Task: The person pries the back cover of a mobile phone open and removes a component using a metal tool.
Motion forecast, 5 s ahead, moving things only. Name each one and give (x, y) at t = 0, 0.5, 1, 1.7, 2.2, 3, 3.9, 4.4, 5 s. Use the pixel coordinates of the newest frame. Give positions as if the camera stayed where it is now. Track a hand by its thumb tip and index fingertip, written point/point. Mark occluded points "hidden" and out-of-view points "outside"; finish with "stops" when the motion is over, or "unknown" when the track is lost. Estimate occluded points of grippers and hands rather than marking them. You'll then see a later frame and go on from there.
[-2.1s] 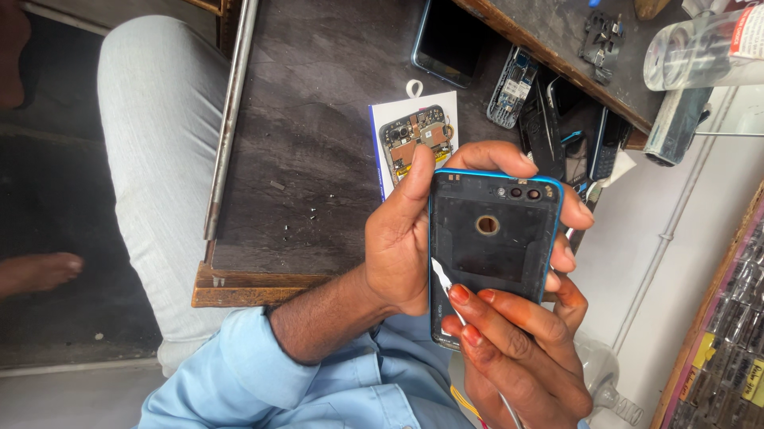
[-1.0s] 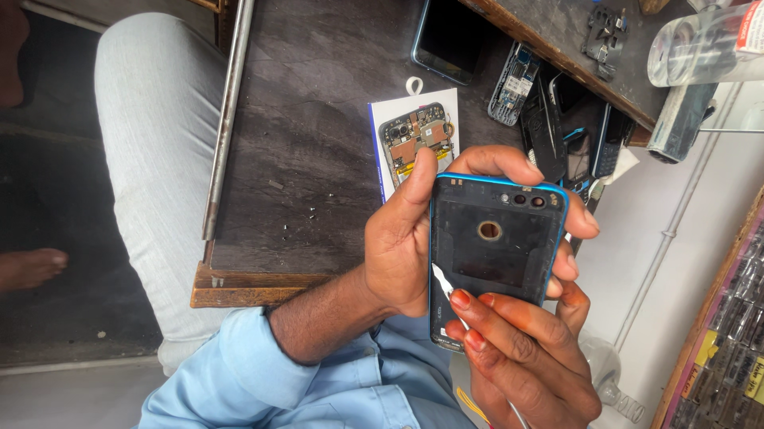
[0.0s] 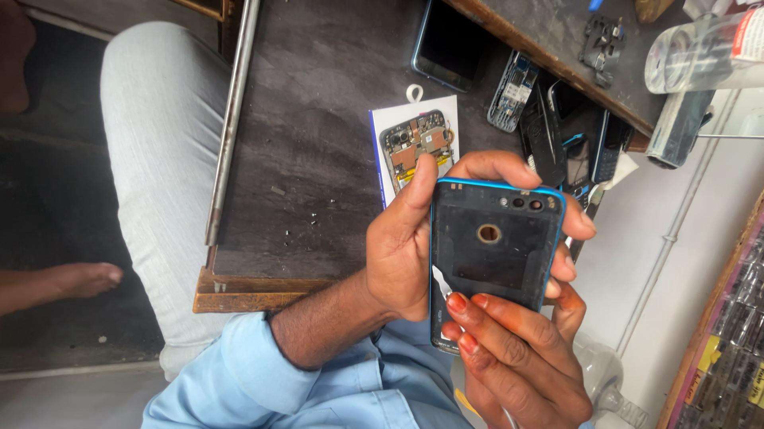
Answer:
metal pry tool: (476, 352) (471, 352) (480, 353) (482, 349) (489, 350) (497, 356) (499, 351) stops
right hand: (456, 337)/(462, 334) (443, 335)/(460, 337) (458, 336)/(469, 335) (458, 334)/(472, 326) (456, 329)/(478, 333) (464, 322)/(480, 337) (468, 323)/(483, 341) (469, 321)/(484, 333) (461, 321)/(485, 329)

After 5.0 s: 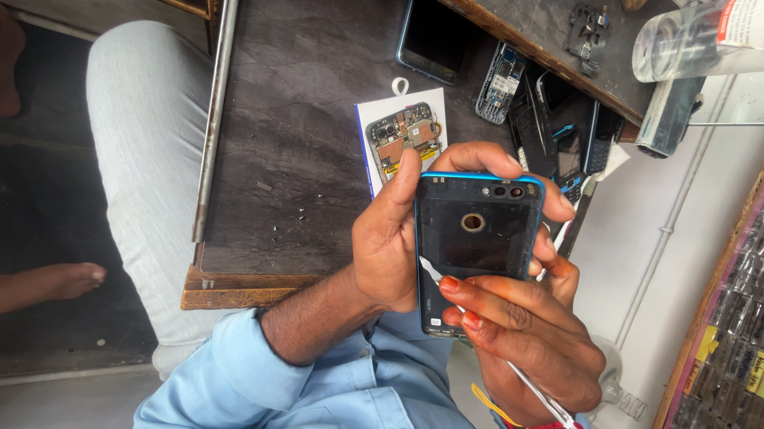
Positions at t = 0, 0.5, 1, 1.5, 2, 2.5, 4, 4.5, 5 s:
blue phone back cover: (477, 255) (480, 254) (478, 254) (479, 254) (468, 240) (463, 227) (468, 231) (469, 230) (459, 232)
metal pry tool: (488, 338) (494, 339) (491, 335) (492, 334) (672, 304) (493, 207) hidden hidden hidden
left hand: (404, 143)/(496, 193) (405, 144)/(497, 190) (406, 144)/(499, 194) (408, 143)/(499, 189) (381, 140)/(480, 167) (363, 140)/(462, 151) (381, 175)/(480, 179) (394, 178)/(486, 167) (370, 155)/(470, 161)
right hand: (448, 310)/(471, 317) (461, 312)/(478, 321) (455, 309)/(475, 318) (454, 308)/(478, 323) (622, 303)/(657, 295) (495, 241)/(505, 228) (421, 266)/(431, 251) (401, 261)/(428, 245) (491, 288)/(498, 278)

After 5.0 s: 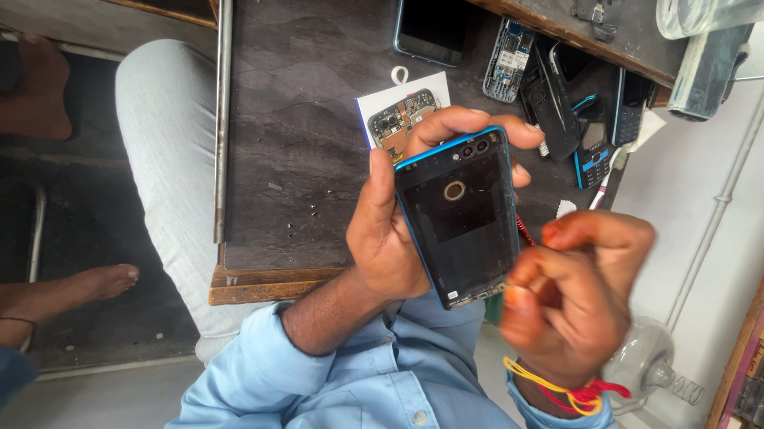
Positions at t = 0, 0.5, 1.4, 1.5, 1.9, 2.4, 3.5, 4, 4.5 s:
blue phone back cover: (461, 220) (468, 220) (468, 230) (470, 231) (471, 228) (470, 229) (463, 245) (460, 245) (458, 239)
left hand: (363, 149)/(467, 146) (370, 159)/(479, 161) (384, 180)/(494, 170) (386, 178)/(494, 168) (384, 177)/(490, 171) (388, 185)/(497, 167) (377, 145)/(471, 152) (363, 146)/(473, 135) (361, 152)/(461, 141)
right hand: (500, 277)/(511, 265) (436, 277)/(442, 252) (441, 266)/(436, 248) (443, 265)/(439, 249) (448, 263)/(449, 246) (429, 264)/(443, 250) (635, 348)/(604, 334) (533, 279)/(536, 264) (544, 234)/(542, 215)

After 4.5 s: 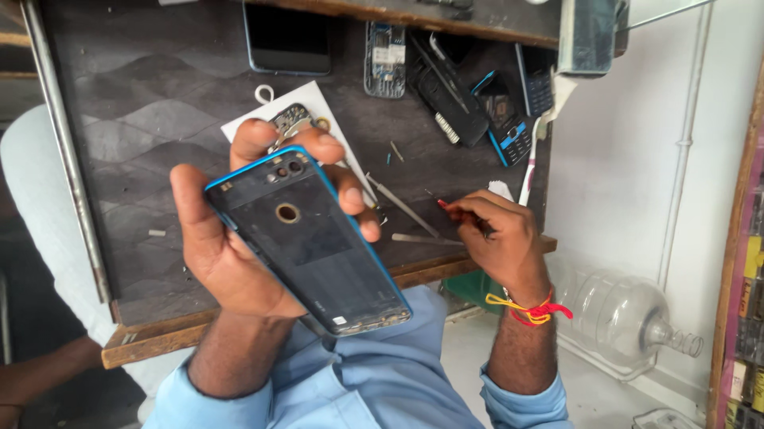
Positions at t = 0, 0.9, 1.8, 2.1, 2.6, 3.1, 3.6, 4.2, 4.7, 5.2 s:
blue phone back cover: (310, 242) (309, 256) (300, 246) (303, 255) (299, 253) (301, 251) (306, 247) (307, 256) stops
metal pry tool: (402, 206) (407, 220) (251, 375) (245, 368) (255, 359) (249, 357) (261, 346) (348, 348) (210, 319) (237, 317)
left hand: (182, 175)/(270, 144) (198, 152)/(285, 146) (192, 168)/(275, 153) (209, 156)/(280, 158) (204, 157)/(277, 152) (207, 157)/(281, 152) (214, 154)/(283, 149) (205, 151)/(283, 156) (206, 147)/(285, 161) (211, 147)/(279, 172)
right hand: (460, 216)/(452, 198) (424, 235)/(433, 225) (343, 331)/(331, 318) (332, 351)/(317, 330) (332, 345)/(310, 330) (335, 341)/(314, 328) (338, 336)/(319, 320) (421, 336)/(409, 312) (335, 258)/(345, 226) (339, 276)/(349, 248)

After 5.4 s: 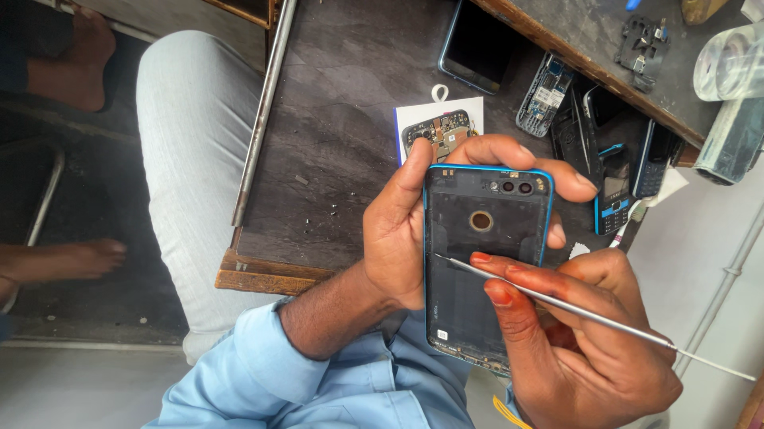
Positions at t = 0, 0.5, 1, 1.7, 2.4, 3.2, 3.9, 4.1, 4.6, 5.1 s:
metal pry tool: (577, 310) (577, 308) (576, 307) (578, 305) (576, 303) (575, 301) (580, 299) (583, 295) (581, 298) (577, 299)

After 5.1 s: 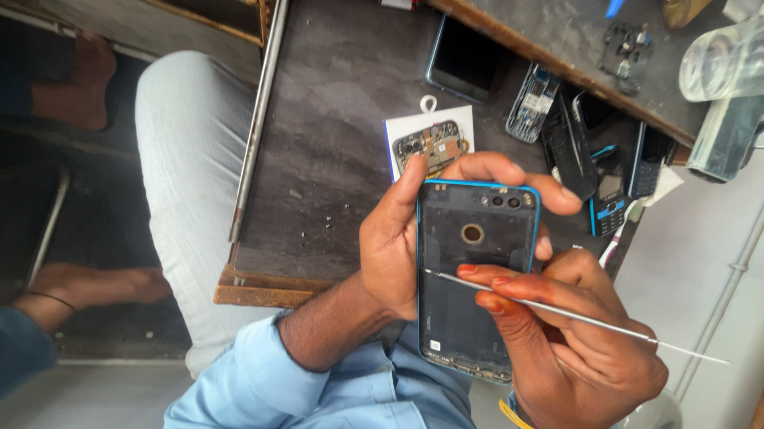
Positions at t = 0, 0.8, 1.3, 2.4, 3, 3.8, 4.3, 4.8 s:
metal pry tool: (566, 312) (564, 313) (566, 314) (570, 308) (567, 308) (565, 316) (497, 363) (492, 362)
right hand: (489, 290)/(503, 270) (486, 292)/(503, 270) (488, 286)/(504, 266) (489, 287)/(510, 266) (485, 284)/(508, 266) (487, 283)/(507, 265) (458, 342)/(513, 377) (454, 341)/(494, 365)

